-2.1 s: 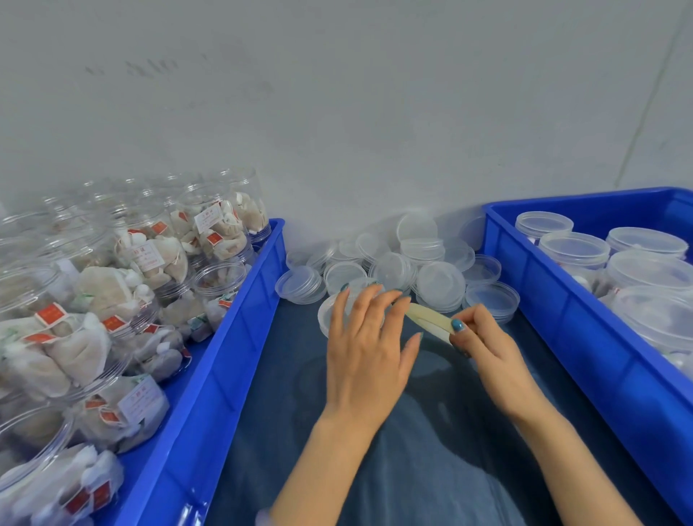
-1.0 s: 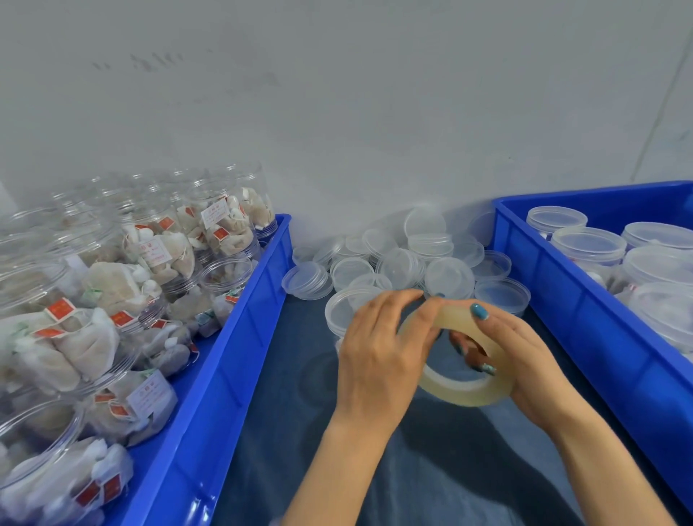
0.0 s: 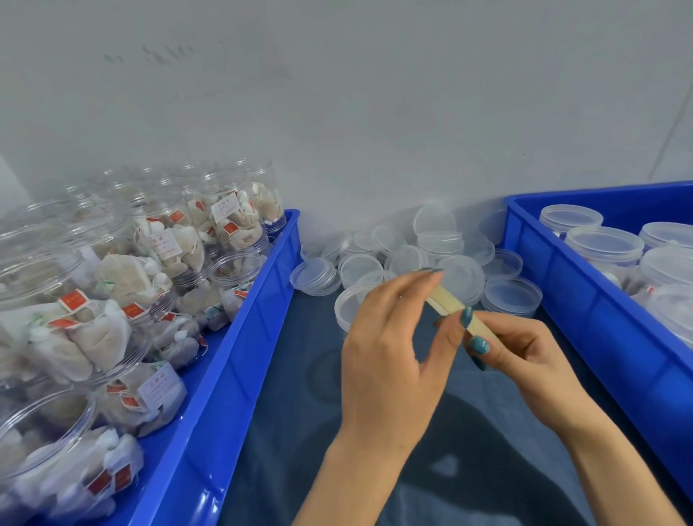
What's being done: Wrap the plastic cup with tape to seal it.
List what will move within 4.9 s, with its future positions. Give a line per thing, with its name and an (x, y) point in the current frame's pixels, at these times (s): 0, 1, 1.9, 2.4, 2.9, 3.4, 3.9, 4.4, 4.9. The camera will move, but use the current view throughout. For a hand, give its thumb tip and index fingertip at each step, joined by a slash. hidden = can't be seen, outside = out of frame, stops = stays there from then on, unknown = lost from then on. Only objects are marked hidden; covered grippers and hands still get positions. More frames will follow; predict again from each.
roll of clear yellowish tape: (453, 312) (449, 316) (413, 349) (423, 367) (432, 371) (480, 300) (475, 279) (452, 272) (434, 284)
lidded clear plastic cup of tea bags: (357, 323) (357, 323) (357, 323) (357, 323) (357, 323) (357, 323) (357, 323) (357, 323) (376, 334)
left hand: (458, 310)/(439, 269) (408, 319)/(408, 321) (406, 357)/(407, 339) (406, 367)/(391, 355) (390, 378)/(387, 377) (397, 354)/(393, 357) (323, 340)/(324, 341) (337, 324)/(334, 327) (349, 320)/(341, 314)
right hand: (470, 336)/(440, 323) (436, 356)/(427, 341) (462, 324)/(460, 314) (425, 356)/(427, 372) (423, 371)/(433, 380) (468, 321)/(481, 322) (415, 313)/(459, 300) (409, 300)/(444, 287) (401, 311)/(428, 297)

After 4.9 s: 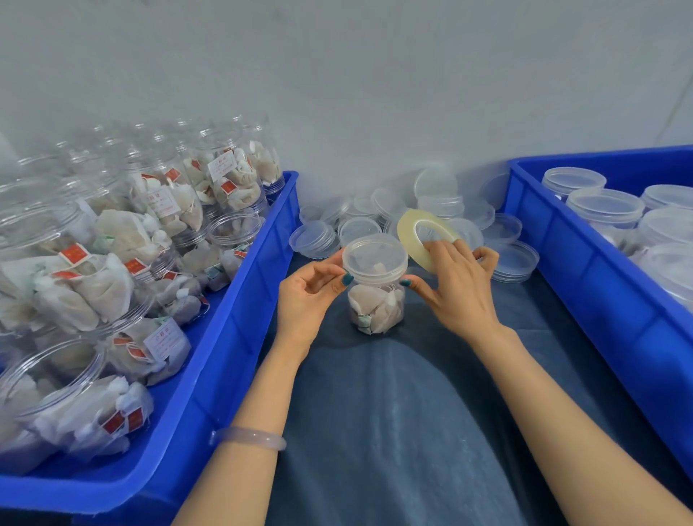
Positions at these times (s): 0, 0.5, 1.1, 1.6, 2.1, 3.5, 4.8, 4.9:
roll of clear yellowish tape: (433, 243) (435, 251) (452, 266) (439, 281) (436, 277) (436, 284) (433, 274) (432, 270)
lidded clear plastic cup of tea bags: (376, 285) (374, 278) (369, 287) (375, 309) (379, 298) (378, 294) (373, 288) (375, 295)
left hand: (348, 278)/(340, 272) (399, 298)/(350, 244) (401, 284)/(357, 225) (388, 282)/(381, 265) (385, 266)/(367, 237) (426, 298)/(377, 249) (418, 291)/(369, 242) (414, 291)/(369, 246)
right hand: (400, 269)/(427, 257) (398, 278)/(425, 266) (440, 268)/(443, 258) (417, 281)/(402, 250) (416, 274)/(400, 255) (404, 287)/(398, 251) (406, 272)/(400, 241) (412, 272)/(399, 243)

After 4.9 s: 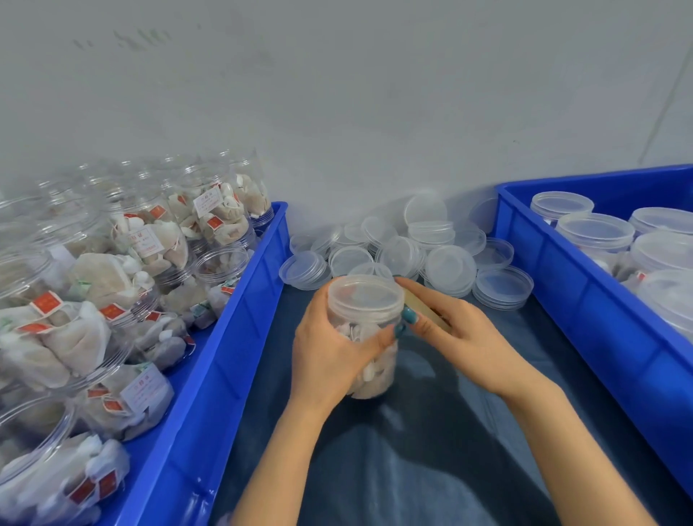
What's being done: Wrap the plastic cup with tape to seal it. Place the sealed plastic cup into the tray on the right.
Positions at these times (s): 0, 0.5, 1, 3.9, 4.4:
roll of clear yellowish tape: (424, 308) (426, 305) (422, 310) (423, 339) (423, 339)
lidded clear plastic cup of tea bags: (366, 337) (365, 352) (364, 361) hidden hidden
left hand: (406, 331)/(359, 282) (404, 352)/(371, 289) (417, 340)/(374, 288) (356, 340)/(366, 332) (362, 343)/(373, 336)
right hand: (404, 311)/(389, 278) (401, 318)/(382, 286) (409, 331)/(369, 285) unknown

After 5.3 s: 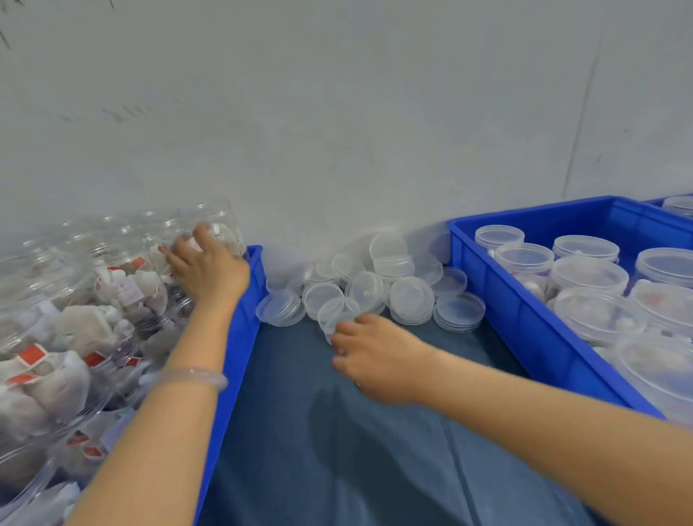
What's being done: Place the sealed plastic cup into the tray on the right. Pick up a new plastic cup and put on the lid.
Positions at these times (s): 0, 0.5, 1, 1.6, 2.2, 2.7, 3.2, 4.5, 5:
roll of clear yellowish tape: (387, 364) (387, 364) (388, 363) (388, 331) (394, 328) (386, 320) (399, 329) (394, 319) (382, 311)
clear plastic cup of tea bags with white label: (200, 260) (191, 268) (310, 286) (326, 344) stops
left hand: (227, 258)/(200, 230) (187, 261)/(184, 261) (304, 263)/(306, 241) (397, 342)/(380, 301) (398, 355)/(379, 318) (385, 336)/(376, 313) (378, 341)/(378, 343) (284, 364)/(277, 367) (287, 349)/(282, 356)
right hand: (349, 367)/(334, 359) (361, 396)/(343, 368) (373, 383)/(381, 370) (410, 345)/(399, 344) (413, 357)/(396, 339) (395, 344)/(386, 328) (382, 352)/(383, 332) (359, 338)/(375, 340) (350, 331)/(360, 319)

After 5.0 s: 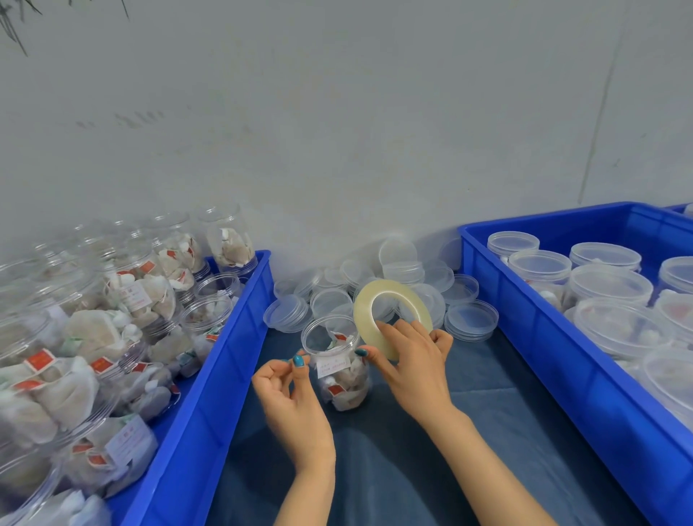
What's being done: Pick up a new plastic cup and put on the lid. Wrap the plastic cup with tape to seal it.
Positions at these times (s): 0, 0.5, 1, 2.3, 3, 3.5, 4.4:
roll of clear yellowish tape: (393, 320) (380, 326) (379, 326) (430, 366) (435, 370) stops
clear plastic cup of tea bags with white label: (338, 363) (338, 363) (330, 354) (343, 367) (344, 368) (355, 357) (359, 364)
translucent round plastic lid: hidden hidden hidden (344, 318) (319, 312) (329, 320) (348, 333)
left hand: (295, 358)/(290, 365) (302, 349)/(291, 353) (352, 342)/(320, 318) (345, 344)/(328, 307) (337, 347)/(332, 297) (354, 320)/(331, 320) (345, 318)/(354, 309)
right hand: (359, 340)/(370, 327) (354, 339)/(357, 334) (358, 342)/(365, 349) (404, 372)/(426, 387) (335, 395)/(353, 338) (337, 390)/(363, 324) (341, 397)/(365, 336)

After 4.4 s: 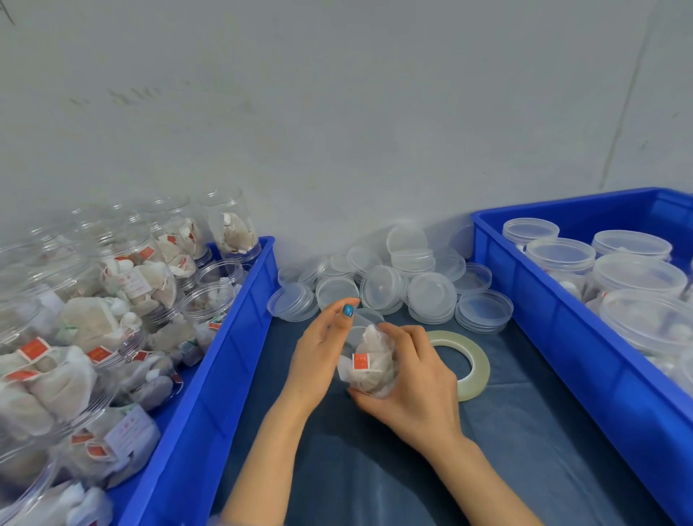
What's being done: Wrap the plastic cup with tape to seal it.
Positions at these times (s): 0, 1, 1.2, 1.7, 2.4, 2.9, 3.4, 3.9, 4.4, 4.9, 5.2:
roll of clear yellowish tape: (450, 365) (450, 365) (442, 363) (446, 344) (452, 339) (451, 338) (446, 315) (434, 314) (418, 311) (392, 315) (395, 320)
clear plastic cup of tea bags with white label: (367, 356) (344, 372) (342, 368) (342, 364) (342, 357) (342, 357) (342, 357) (342, 357) (342, 357) (347, 359) (351, 359)
translucent round plastic lid: (361, 326) (329, 328) (335, 333) (333, 332) (333, 332) (333, 332) (333, 332) (333, 332) (333, 332) (339, 329) (345, 329)
left hand: (354, 309)/(363, 298) (353, 339)/(364, 314) (366, 343)/(370, 318) (395, 344)/(387, 319) (411, 340)/(400, 337) (400, 341)/(398, 343) (339, 382)/(338, 387) (307, 378)/(312, 381) (321, 365)/(309, 376) (332, 361)/(308, 367) (338, 358)/(323, 317)
right hand: (349, 391)/(375, 327) (406, 335)/(405, 334) (413, 391)/(430, 365) (454, 318)/(453, 345) (474, 308)/(449, 336) (472, 313)/(458, 340) (406, 343)/(427, 324) (384, 338)/(414, 320) (378, 333)/(402, 321) (368, 336)/(379, 322) (373, 337)/(387, 338)

